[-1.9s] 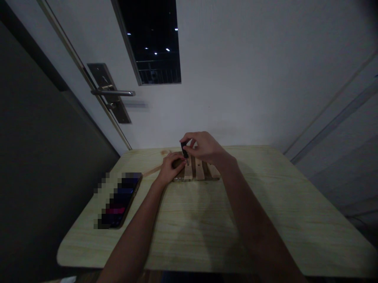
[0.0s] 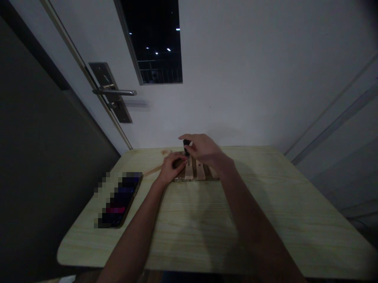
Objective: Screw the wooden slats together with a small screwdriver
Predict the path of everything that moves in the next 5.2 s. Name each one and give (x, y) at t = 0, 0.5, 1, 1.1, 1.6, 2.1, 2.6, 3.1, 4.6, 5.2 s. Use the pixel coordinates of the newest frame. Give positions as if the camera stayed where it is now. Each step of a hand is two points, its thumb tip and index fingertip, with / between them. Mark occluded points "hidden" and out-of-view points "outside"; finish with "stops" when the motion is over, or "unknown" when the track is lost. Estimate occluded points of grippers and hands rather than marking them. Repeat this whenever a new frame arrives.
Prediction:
right hand: (187, 147)/(179, 140) (184, 148)/(179, 141) (183, 148)/(182, 147) (183, 148)/(184, 146) (186, 146)/(179, 143) (183, 150)/(181, 147) (186, 147)/(179, 142) (180, 150)/(181, 149) (187, 148)/(179, 144) (186, 146)/(182, 142)

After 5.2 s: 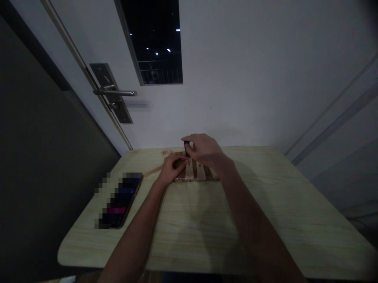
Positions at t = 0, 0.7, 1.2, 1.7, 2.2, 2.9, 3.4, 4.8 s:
right hand: (187, 146)/(182, 142) (181, 148)/(182, 147) (184, 147)/(181, 144) (183, 147)/(181, 142) (181, 146)/(182, 145) (180, 148)/(187, 147) (187, 147)/(180, 141) (178, 147)/(190, 147)

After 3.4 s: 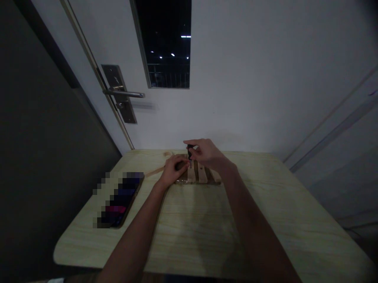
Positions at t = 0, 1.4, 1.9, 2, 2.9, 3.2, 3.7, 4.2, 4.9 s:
right hand: (190, 149)/(183, 143) (182, 149)/(193, 150) (191, 148)/(186, 153) (191, 149)/(185, 153) (186, 148)/(189, 146) (187, 149)/(185, 150) (191, 149)/(183, 143) (185, 151)/(186, 147) (188, 149)/(189, 147)

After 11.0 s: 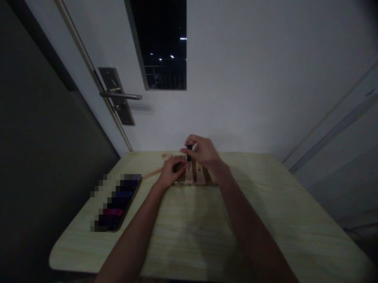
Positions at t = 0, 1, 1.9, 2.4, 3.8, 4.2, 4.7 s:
right hand: (180, 150)/(186, 149) (183, 151)/(186, 148) (193, 149)/(186, 145) (181, 151)/(187, 149) (188, 149)/(182, 148) (187, 150)/(183, 147) (184, 149)/(182, 151)

